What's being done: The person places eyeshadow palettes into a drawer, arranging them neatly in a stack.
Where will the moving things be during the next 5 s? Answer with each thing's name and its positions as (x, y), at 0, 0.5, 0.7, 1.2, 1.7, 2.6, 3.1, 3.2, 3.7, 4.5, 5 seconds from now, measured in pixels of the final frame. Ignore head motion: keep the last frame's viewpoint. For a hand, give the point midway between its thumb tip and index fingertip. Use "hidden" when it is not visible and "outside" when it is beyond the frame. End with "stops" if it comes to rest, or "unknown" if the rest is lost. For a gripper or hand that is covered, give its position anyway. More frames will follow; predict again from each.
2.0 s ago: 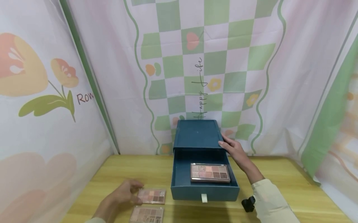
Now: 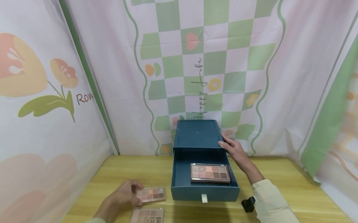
pink eyeshadow palette: (150, 195) (150, 189) (149, 186) (148, 180) (149, 173) (154, 164) (160, 162) (163, 162) (179, 163) (198, 163) (208, 165)
left hand: (149, 197) (149, 191) (148, 189) (147, 182) (146, 175) (150, 167) (157, 165) (159, 165) (176, 164) (197, 163) (205, 164)

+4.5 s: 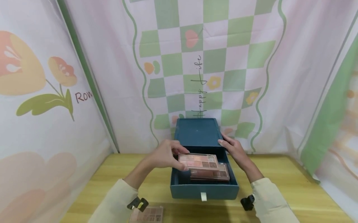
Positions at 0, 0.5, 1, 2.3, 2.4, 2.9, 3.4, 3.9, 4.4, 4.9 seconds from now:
pink eyeshadow palette: (198, 162) (208, 163) (211, 167) stops
left hand: (196, 161) (205, 162) (209, 166) (203, 161) (201, 160) (187, 158) (179, 161) (173, 174) (163, 189) (152, 206)

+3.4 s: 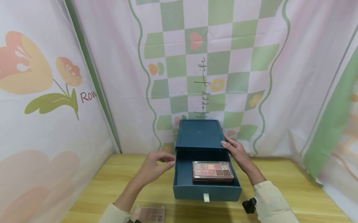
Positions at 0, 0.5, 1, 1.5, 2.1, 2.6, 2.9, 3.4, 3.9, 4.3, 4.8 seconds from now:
beige eyeshadow palette with lettering: (149, 215) (149, 215) (149, 215) (149, 215) (149, 215) (150, 214) (150, 214) (149, 214) (150, 212) (151, 209) (153, 199)
left hand: (183, 161) (175, 174) (166, 190) (154, 206) (153, 216) (150, 216) (150, 216) (149, 217) (149, 214) (148, 210) (148, 201)

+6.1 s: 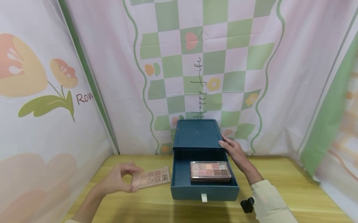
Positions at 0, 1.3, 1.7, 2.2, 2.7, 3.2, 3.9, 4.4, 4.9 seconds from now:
beige eyeshadow palette with lettering: (151, 178) (177, 165) (189, 165) (201, 166) (208, 167) stops
left hand: (147, 180) (173, 167) (186, 167) (198, 166) (206, 167) (208, 168) (200, 158) (197, 165) (206, 202)

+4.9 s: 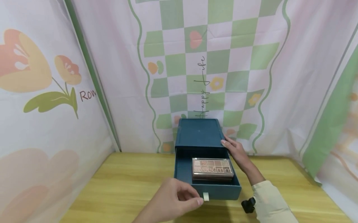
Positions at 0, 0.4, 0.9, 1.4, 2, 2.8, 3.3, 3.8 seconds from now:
beige eyeshadow palette with lettering: (212, 167) (212, 167) (212, 167) (212, 167) (212, 166) (210, 160) (209, 153) (208, 149)
teal drawer with pull tab: (205, 175) (205, 175) (205, 175) (205, 176) (204, 174) (203, 168) (202, 160) (202, 154)
left hand: (208, 201) (213, 213) (220, 203) (222, 195) (220, 194) (218, 186) (217, 175) (215, 164)

